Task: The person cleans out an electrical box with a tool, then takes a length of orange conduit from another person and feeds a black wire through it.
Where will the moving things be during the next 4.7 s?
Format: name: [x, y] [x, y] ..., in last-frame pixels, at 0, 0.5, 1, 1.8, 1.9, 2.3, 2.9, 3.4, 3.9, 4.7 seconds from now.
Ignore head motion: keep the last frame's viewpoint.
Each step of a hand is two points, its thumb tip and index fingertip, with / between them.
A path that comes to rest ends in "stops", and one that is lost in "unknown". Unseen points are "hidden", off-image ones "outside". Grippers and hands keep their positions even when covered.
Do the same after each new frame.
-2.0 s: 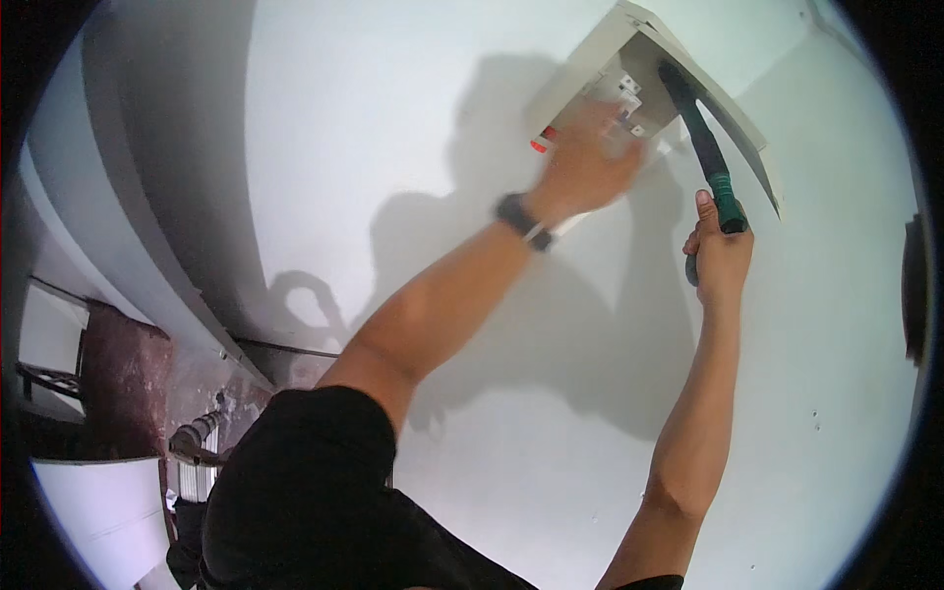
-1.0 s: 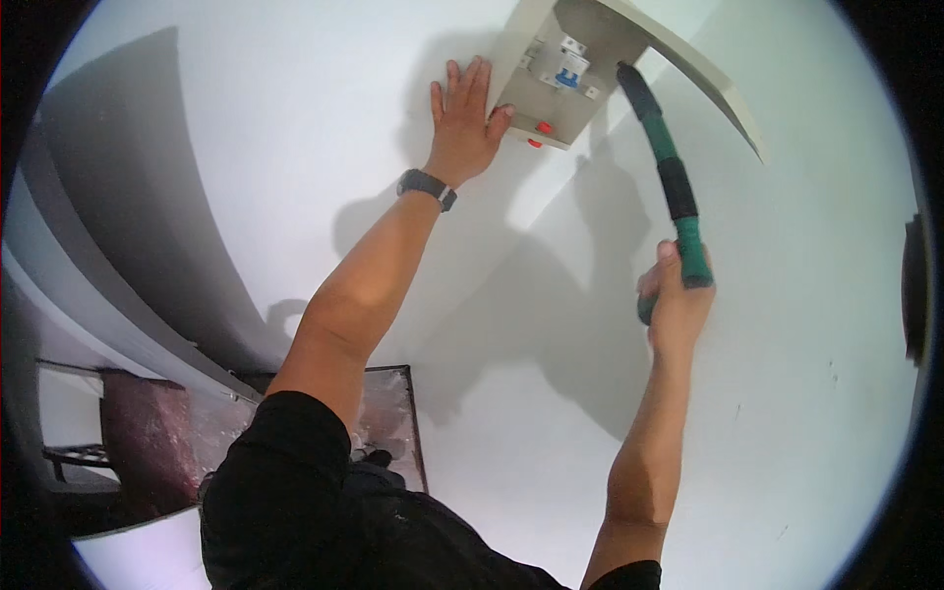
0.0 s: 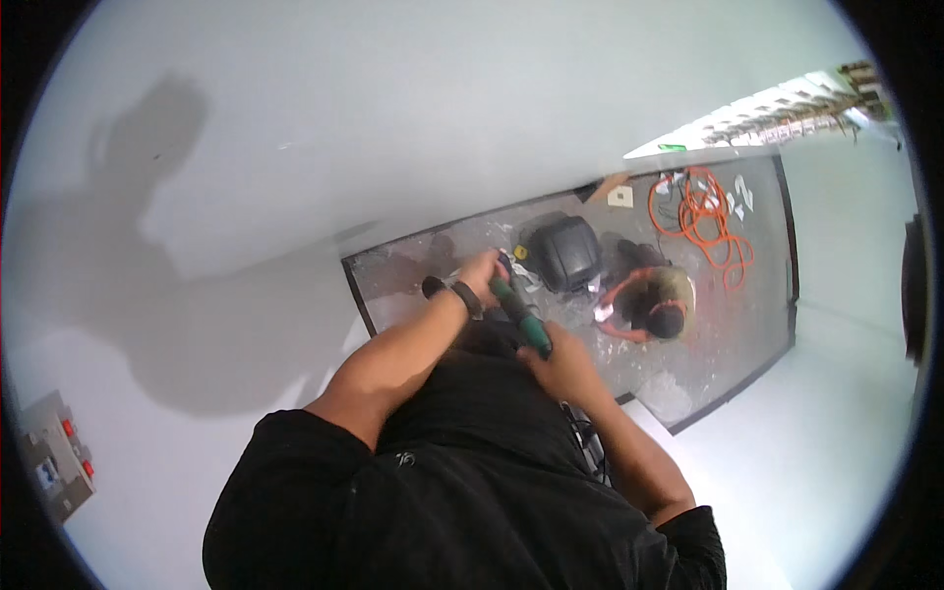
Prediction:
green and black nail gun: [518, 311] [527, 292] [439, 279] [420, 273] [409, 276] [425, 284] [437, 277] [488, 273] [606, 302] [639, 402]
left hand: [496, 255]/[500, 265] [431, 249]/[431, 252] [113, 493]/[93, 530] [100, 478]/[84, 502] [99, 477]/[84, 500] [103, 480]/[86, 500] [101, 478]/[84, 510] [216, 394]/[197, 409] [483, 265]/[478, 253] [651, 380]/[647, 364]
right hand: [519, 355]/[538, 335] [537, 321]/[543, 301] [459, 296]/[471, 276] [433, 288]/[439, 265] [428, 290]/[435, 270] [437, 297]/[449, 277] [448, 290]/[461, 273] [500, 286]/[509, 280] [596, 314]/[603, 319] [635, 409]/[634, 410]

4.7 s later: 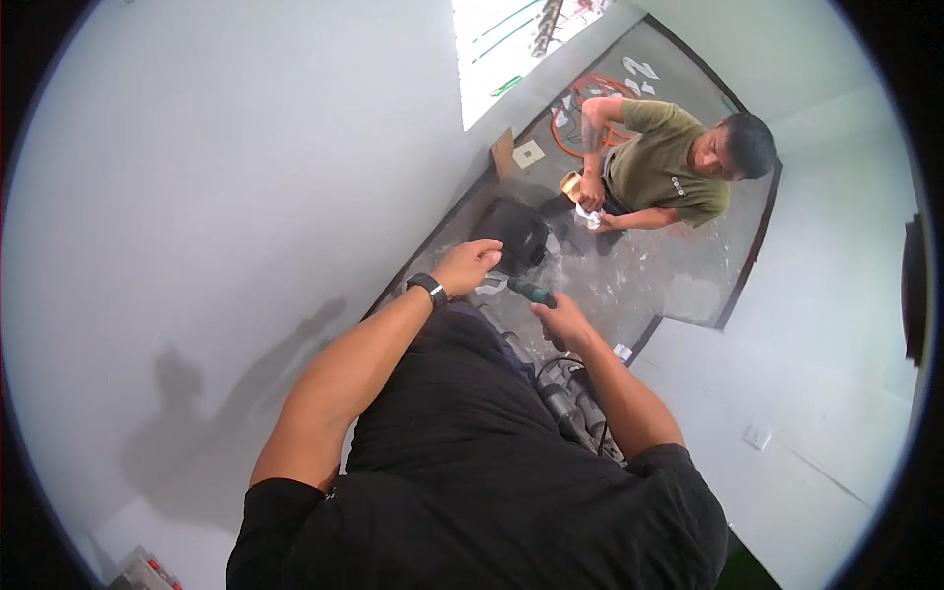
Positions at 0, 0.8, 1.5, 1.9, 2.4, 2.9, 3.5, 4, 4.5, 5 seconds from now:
green and black nail gun: [534, 294] [542, 274] [396, 266] [254, 433] [239, 419] [147, 433] hidden [102, 522] [106, 503] [79, 512]
small nail cartridge: hidden [526, 216] [299, 309] [210, 512] hidden hidden hidden hidden hidden hidden
left hand: [495, 253]/[495, 244] [508, 223]/[492, 221] [312, 313]/[318, 303] [215, 507]/[210, 495] [218, 497]/[201, 481] [172, 545]/[154, 585] [170, 553]/outside outside outside [197, 584]/outside
right hand: [531, 304]/[540, 307] [550, 295]/[561, 297] [472, 284]/[457, 247] [286, 418]/[283, 392] [266, 401]/[268, 379] [179, 405]/[174, 399] unknown

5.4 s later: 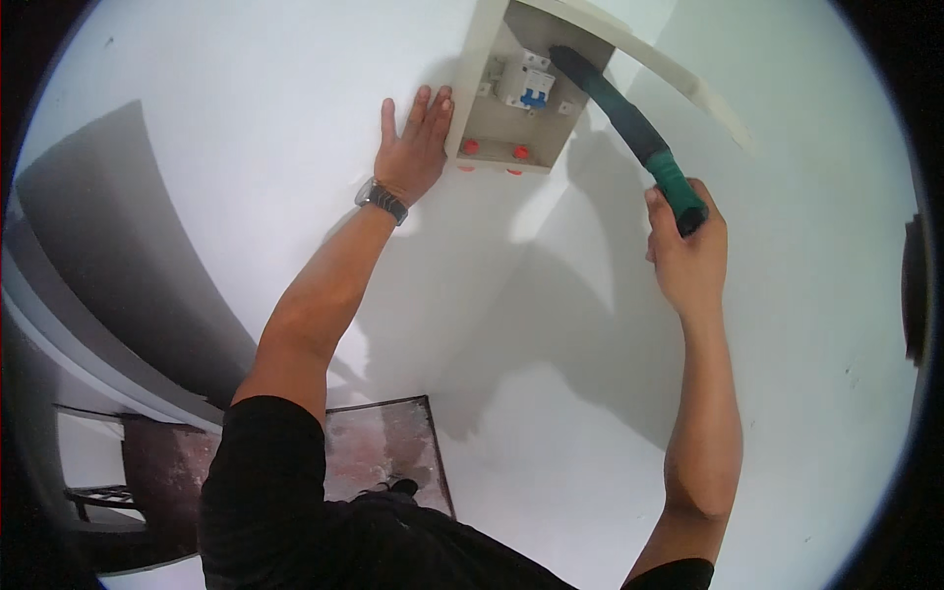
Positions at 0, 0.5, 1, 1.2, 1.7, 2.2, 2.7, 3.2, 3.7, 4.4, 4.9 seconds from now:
green and black nail gun: [634, 130] [609, 95] [625, 106] [632, 115] [607, 101] [612, 94] [606, 90] [621, 104] [628, 111] [602, 88] [617, 108]
left hand: [435, 137]/[445, 102] [439, 137]/[446, 100] [583, 40]/[597, 43] [581, 40]/[592, 43] [570, 53]/[592, 67] [484, 143]/[467, 91] [570, 43]/[592, 63] [573, 47]/[582, 48] [502, 102]/[469, 69] [574, 41]/[593, 53] [573, 48]/[592, 54]
right hand: [649, 191]/[655, 201] [632, 148]/[644, 167] [625, 141]/[638, 150] [643, 164]/[651, 176] [629, 162]/[640, 174] [623, 145]/[636, 161] [606, 135]/[618, 147] [628, 146]/[635, 156] [636, 160]/[643, 170] [605, 124]/[615, 133] [623, 155]/[631, 160]

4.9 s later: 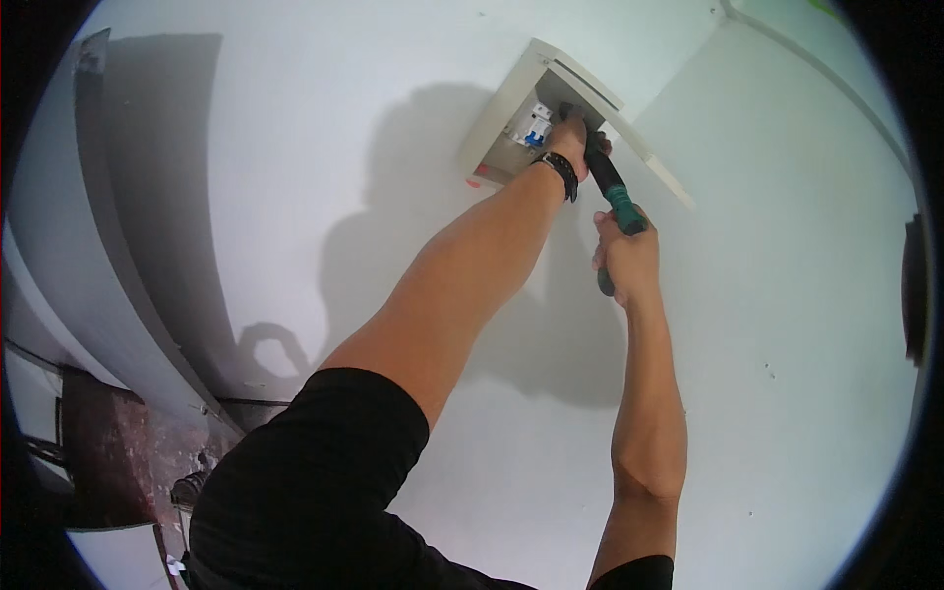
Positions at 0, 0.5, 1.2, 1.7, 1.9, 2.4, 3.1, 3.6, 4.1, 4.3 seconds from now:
green and black nail gun: [606, 174] [607, 172] [611, 152] [591, 111] [594, 123] [640, 184] [613, 155] stops
beige electrical box door: [628, 130] [628, 130] [628, 130] [608, 88] [609, 104] [633, 121] [634, 128] stops
left hand: [580, 110]/[596, 118] [487, 161]/[477, 118] [588, 106]/[601, 120] [681, 191]/[693, 176] [675, 203]/[675, 189] [660, 182]/[685, 140] [484, 169]/[466, 126] [477, 177]/[455, 132] [479, 168]/[451, 132] [480, 163]/[461, 139]
right hand: [604, 218]/[609, 225] [606, 208]/[611, 218] [607, 173]/[613, 191] [628, 185]/[627, 189] [625, 196]/[627, 203] [617, 178]/[616, 193] [608, 182]/[610, 197] [602, 185]/[606, 198] [604, 182]/[607, 198] [612, 183]/[617, 196]

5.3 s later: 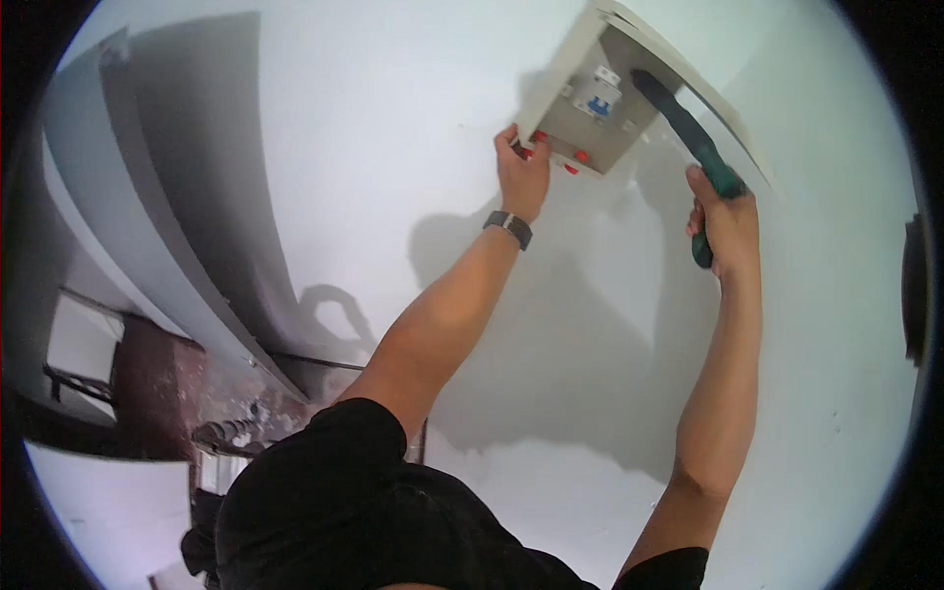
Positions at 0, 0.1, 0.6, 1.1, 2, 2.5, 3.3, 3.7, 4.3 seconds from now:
green and black nail gun: [690, 131] [693, 136] [683, 135] [677, 134] [658, 159] [644, 234] [553, 475] [529, 465] [598, 414]
left hand: [544, 139]/[517, 128] [537, 135]/[510, 125] [531, 135]/[505, 125] [527, 148]/[493, 131] [576, 163]/[583, 163] [588, 123]/[599, 130] [625, 371]/[623, 398] [604, 356]/[601, 375] [570, 246]/[559, 220]
right hand: [690, 169]/[692, 184] [685, 164]/[687, 182] [673, 161]/[679, 185] [663, 162]/[669, 182] [652, 204]/[655, 216] [625, 284]/[625, 284] [504, 498]/[510, 484] [483, 511]/[488, 511] [561, 475]/[559, 473]

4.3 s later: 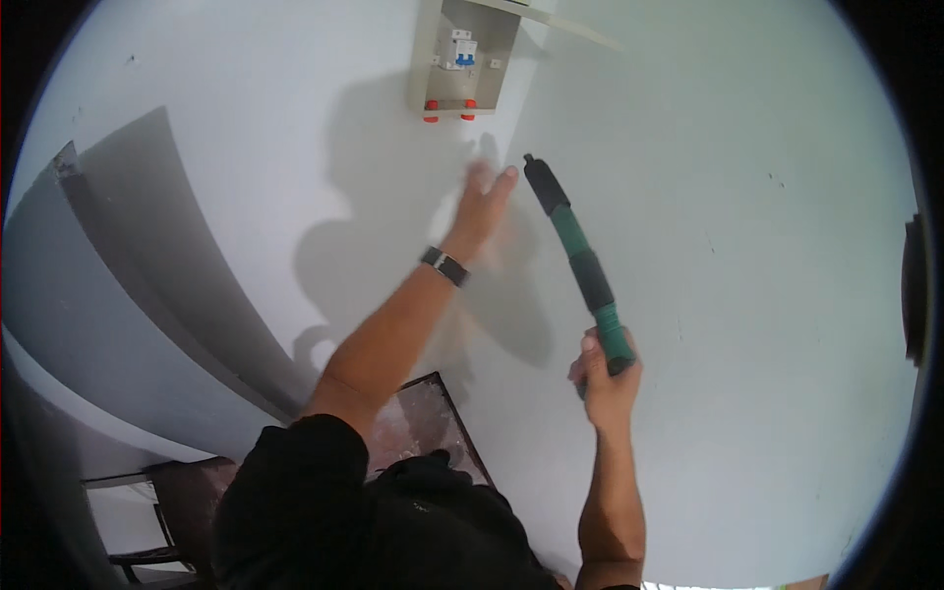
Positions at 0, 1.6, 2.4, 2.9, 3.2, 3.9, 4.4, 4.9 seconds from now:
green and black nail gun: [588, 274] [583, 130] [565, 92] [549, 62] [548, 69] [568, 67] [584, 64] [549, 41]
left hand: [500, 170]/[483, 158] [418, 121]/[392, 83] [426, 123]/[404, 81] [427, 124]/[406, 82] [427, 129]/[408, 86] [515, 32]/[519, 38] [587, 47]/[575, 32] [515, 34]/[493, 26]
right hand: [589, 336]/[588, 341] [585, 179]/[590, 188] [580, 134]/[591, 155] [561, 94]/[576, 110] [557, 100]/[572, 113] [547, 71]/[558, 79] [561, 68]/[574, 83] [563, 70]/[582, 87]

